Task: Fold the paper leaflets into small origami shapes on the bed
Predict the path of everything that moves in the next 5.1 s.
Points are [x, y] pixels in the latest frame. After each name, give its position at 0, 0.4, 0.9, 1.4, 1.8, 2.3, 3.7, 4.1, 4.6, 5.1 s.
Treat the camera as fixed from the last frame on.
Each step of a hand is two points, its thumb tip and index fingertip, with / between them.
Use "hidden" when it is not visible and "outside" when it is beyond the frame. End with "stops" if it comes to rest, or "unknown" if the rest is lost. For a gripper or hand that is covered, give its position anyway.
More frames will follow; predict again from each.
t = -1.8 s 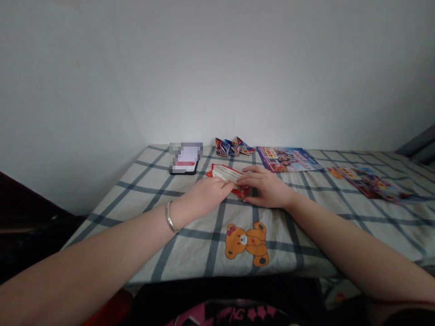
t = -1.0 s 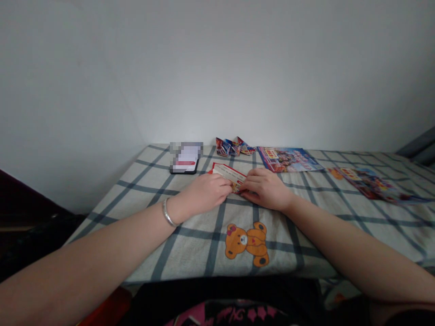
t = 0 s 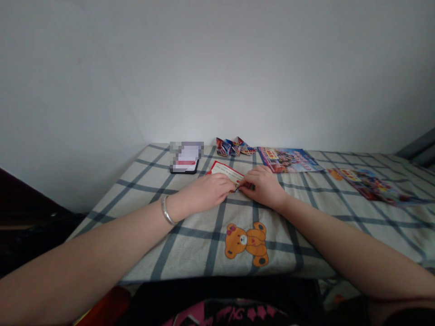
colorful folded paper leaflet: [228, 175] [228, 174] [229, 176] [231, 176] [233, 177] [232, 177] [232, 179] [235, 181] [235, 177] [236, 177]
left hand: [227, 193]/[233, 193] [226, 194]/[238, 191] [228, 196]/[236, 193] [225, 195]/[236, 195] [224, 195]/[234, 195] [229, 197]/[238, 192] [226, 188]/[227, 187] [227, 184]/[225, 182] [222, 182]/[228, 169] [233, 191]/[240, 178]
right hand: [241, 188]/[242, 188] [243, 188]/[243, 188] [246, 191]/[242, 193] [254, 189]/[250, 192] [256, 189]/[251, 193] [249, 183]/[244, 171] [239, 193]/[236, 186] [247, 184]/[245, 185] [251, 178]/[250, 175] [241, 189]/[238, 183]

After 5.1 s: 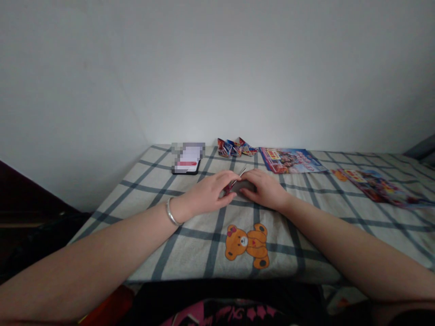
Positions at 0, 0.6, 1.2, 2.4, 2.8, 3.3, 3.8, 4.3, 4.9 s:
left hand: [234, 192]/[241, 179] [234, 190]/[239, 178] [226, 176]/[231, 158] [228, 192]/[237, 188] [229, 192]/[237, 185] [230, 192]/[240, 188] [230, 191]/[237, 183] [224, 182]/[227, 179] [226, 195]/[237, 194]
right hand: [242, 190]/[239, 184] [237, 198]/[236, 184] [242, 190]/[236, 186] [247, 189]/[242, 185] [246, 188]/[242, 189] [245, 187]/[244, 186] [242, 189]/[240, 188] [248, 184]/[246, 186] [250, 186]/[247, 185]

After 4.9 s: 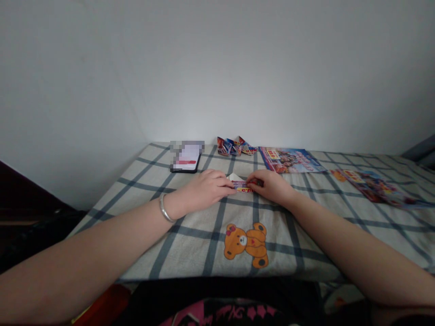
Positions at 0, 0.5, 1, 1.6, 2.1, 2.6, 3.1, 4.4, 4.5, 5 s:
colorful folded paper leaflet: [239, 184] [236, 182] [236, 181] [246, 182] [247, 181] [246, 181] [245, 183] [248, 182] stops
left hand: [225, 194]/[236, 193] [227, 198]/[235, 188] [229, 207]/[241, 199] [228, 208]/[239, 202] [226, 207]/[240, 202] [230, 211]/[241, 199] [231, 207]/[240, 199] [228, 205]/[237, 201] stops
right hand: [250, 185]/[247, 185] [253, 190]/[244, 193] [248, 193]/[243, 196] [246, 198]/[244, 199] [244, 196]/[245, 196] [243, 193]/[245, 194] [245, 192]/[244, 192] [258, 192]/[252, 197] [260, 192]/[253, 196] [259, 175]/[257, 167]

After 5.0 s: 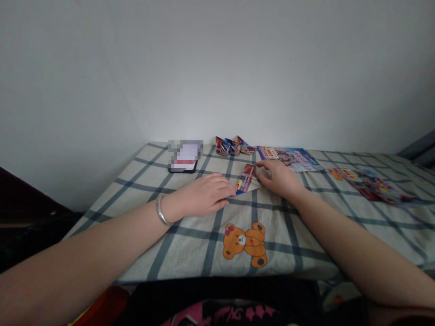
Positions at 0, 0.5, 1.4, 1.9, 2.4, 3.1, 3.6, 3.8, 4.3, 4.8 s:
colorful folded paper leaflet: [246, 180] [236, 183] [230, 182] [229, 182] [229, 180] [240, 178] [240, 183] [238, 186] stops
left hand: [228, 203]/[236, 198] [231, 198]/[227, 191] [236, 196]/[232, 172] [228, 189]/[230, 173] [226, 190]/[228, 175] [227, 185]/[237, 172] [225, 185]/[233, 182] [223, 190]/[232, 187] [218, 188]/[228, 187] [225, 202]/[232, 184]
right hand: [258, 174]/[255, 167] [247, 187]/[239, 177] [242, 189]/[237, 183] [243, 190]/[237, 186] [243, 189]/[238, 188] [249, 177]/[247, 168] [253, 183]/[245, 186] [252, 186]/[244, 190] [248, 192]/[241, 195] [245, 198]/[241, 201]

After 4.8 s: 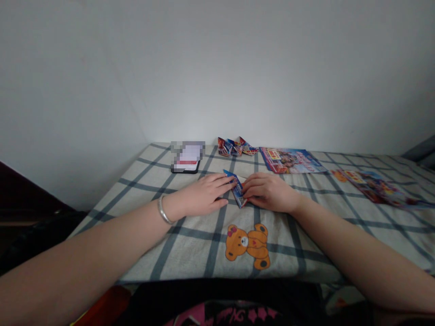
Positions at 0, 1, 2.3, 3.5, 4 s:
left hand: [227, 203]/[234, 185] [228, 211]/[242, 206] [234, 217]/[244, 202] [233, 215]/[241, 207] [233, 209]/[238, 209]
right hand: [247, 199]/[243, 202] [250, 197]/[247, 199] [244, 195]/[245, 193] [252, 199]/[248, 200] [258, 188]/[253, 191]

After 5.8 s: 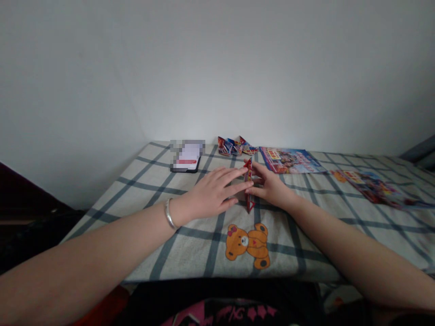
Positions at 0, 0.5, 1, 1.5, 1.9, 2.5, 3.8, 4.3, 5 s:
colorful folded paper leaflet: [249, 185] [249, 184] [249, 186] [240, 187] [240, 189] [238, 191] [235, 190] [235, 192] [235, 195]
left hand: [236, 199]/[252, 184] [232, 195]/[248, 182] [230, 195]/[245, 182] [234, 190]/[233, 185] [234, 193]/[239, 173] [229, 192]/[241, 178] [229, 186]/[239, 179] [226, 193]/[239, 185] [227, 197]/[237, 189]
right hand: [244, 191]/[243, 161] [245, 189]/[243, 160] [252, 184]/[245, 167] [246, 187]/[241, 172] [244, 190]/[239, 171] [247, 191]/[242, 174] [250, 188]/[247, 187] [249, 191]/[249, 193] [248, 194]/[241, 194]

